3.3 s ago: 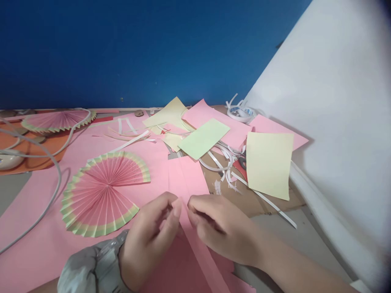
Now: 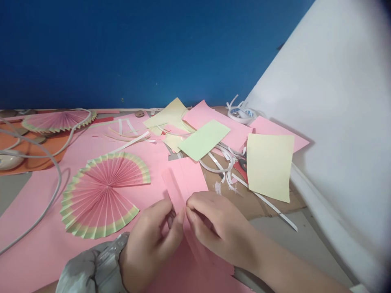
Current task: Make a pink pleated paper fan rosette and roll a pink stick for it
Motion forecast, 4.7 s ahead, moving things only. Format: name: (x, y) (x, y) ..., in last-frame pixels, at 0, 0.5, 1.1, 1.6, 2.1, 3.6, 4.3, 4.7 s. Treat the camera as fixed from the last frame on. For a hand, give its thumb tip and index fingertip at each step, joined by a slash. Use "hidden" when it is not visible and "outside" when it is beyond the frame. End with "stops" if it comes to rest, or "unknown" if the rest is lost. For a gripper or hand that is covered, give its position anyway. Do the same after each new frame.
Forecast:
long pink paper strip: (185, 218) (185, 217) (186, 217) (183, 211) (181, 207) (176, 197) stops

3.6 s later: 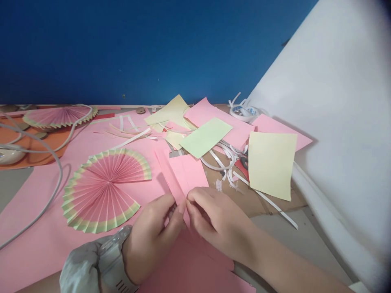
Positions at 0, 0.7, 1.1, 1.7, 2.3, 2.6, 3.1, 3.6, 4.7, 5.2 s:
long pink paper strip: (177, 193) (176, 189) (178, 190) (181, 192) (177, 185) (180, 184) (179, 179) (173, 175) stops
left hand: (183, 203)/(177, 220) (182, 204)/(179, 219) (187, 205)/(176, 222) (186, 208)/(177, 225) (186, 204)/(178, 221) (183, 209)/(175, 225) (185, 207)/(175, 226) (182, 203)/(178, 221) (185, 207)/(181, 222) (182, 212)/(173, 227)
right hand: (195, 207)/(200, 218) (194, 210)/(200, 220) (195, 205)/(201, 216) (195, 209)/(206, 217) (194, 206)/(202, 217) (196, 211)/(204, 217) (196, 205)/(204, 215) (194, 206)/(201, 218) (198, 210)/(208, 218) (197, 213)/(202, 222)

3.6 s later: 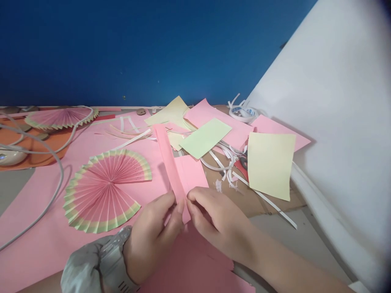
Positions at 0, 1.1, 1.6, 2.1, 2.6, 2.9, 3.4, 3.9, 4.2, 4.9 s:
long pink paper strip: (173, 175) (173, 176) (173, 175) (169, 175) (172, 172) (171, 172) (175, 173) (181, 177) (195, 186) (199, 182)
left hand: (182, 203)/(178, 221) (185, 207)/(181, 221) (182, 212)/(173, 227) (184, 212)/(175, 231) (185, 209)/(177, 227) (186, 211)/(184, 227) (184, 215)/(176, 229) (185, 213)/(191, 236) (189, 223)/(192, 250) (194, 215)/(191, 242)
right hand: (194, 206)/(201, 217) (198, 210)/(208, 218) (197, 213)/(202, 221) (196, 209)/(207, 219) (196, 211)/(201, 223) (198, 208)/(209, 220) (200, 214)/(207, 222) (198, 196)/(206, 219) (189, 205)/(195, 215) (187, 202)/(194, 207)

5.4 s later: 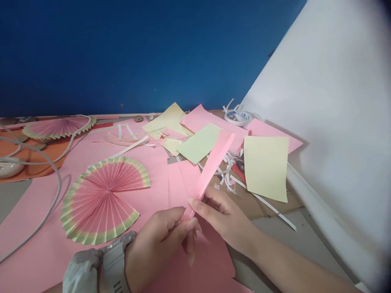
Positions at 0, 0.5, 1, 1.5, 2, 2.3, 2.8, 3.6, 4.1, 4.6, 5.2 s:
long pink paper strip: (203, 183) (196, 194) (193, 199) (190, 207) (187, 217) (188, 218) (183, 224) (184, 226) (180, 229) (177, 235) (174, 235)
left hand: (196, 214)/(192, 252) (199, 215)/(198, 237) (197, 210)/(201, 234) (197, 211)/(203, 235) (200, 217)/(202, 241) (197, 215)/(200, 239) (192, 213)/(188, 240) (191, 213)/(188, 243) (192, 208)/(192, 244) (195, 208)/(193, 237) (195, 207)/(190, 234)
right hand: (189, 201)/(196, 215) (187, 199)/(193, 205) (187, 196)/(196, 208) (193, 194)/(197, 211) (191, 196)/(200, 211) (192, 193)/(204, 204) (189, 197)/(194, 207) (193, 188)/(201, 210) (192, 190)/(202, 203) (190, 193)/(200, 208) (189, 195)/(198, 212)

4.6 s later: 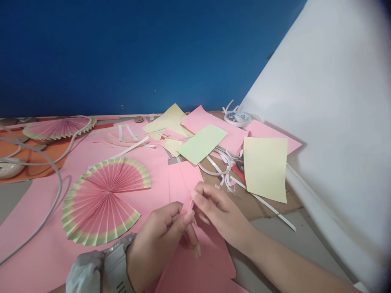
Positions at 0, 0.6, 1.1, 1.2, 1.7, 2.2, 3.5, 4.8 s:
long pink paper strip: (178, 236) (175, 235) (176, 235) (175, 236) (178, 240) (183, 240) (184, 236) (187, 224)
right hand: (191, 194)/(201, 209) (190, 195)/(199, 212) (191, 194)/(203, 212) (192, 194)/(202, 212) (192, 196)/(199, 211) (195, 193)/(208, 212) (190, 201)/(208, 215) (194, 192)/(211, 210)

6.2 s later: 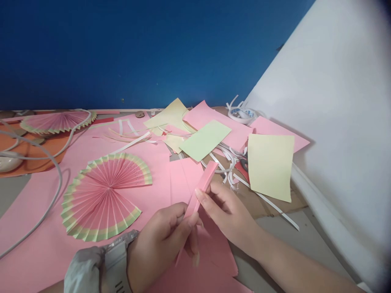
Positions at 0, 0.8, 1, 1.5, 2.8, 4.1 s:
long pink paper strip: (192, 209) (191, 207) (194, 202) (193, 200) (196, 192) (200, 180)
left hand: (197, 209)/(193, 242) (196, 210)/(194, 237) (198, 212)/(195, 237) (196, 211)/(196, 243) (196, 209)/(198, 243) (196, 209)/(201, 239)

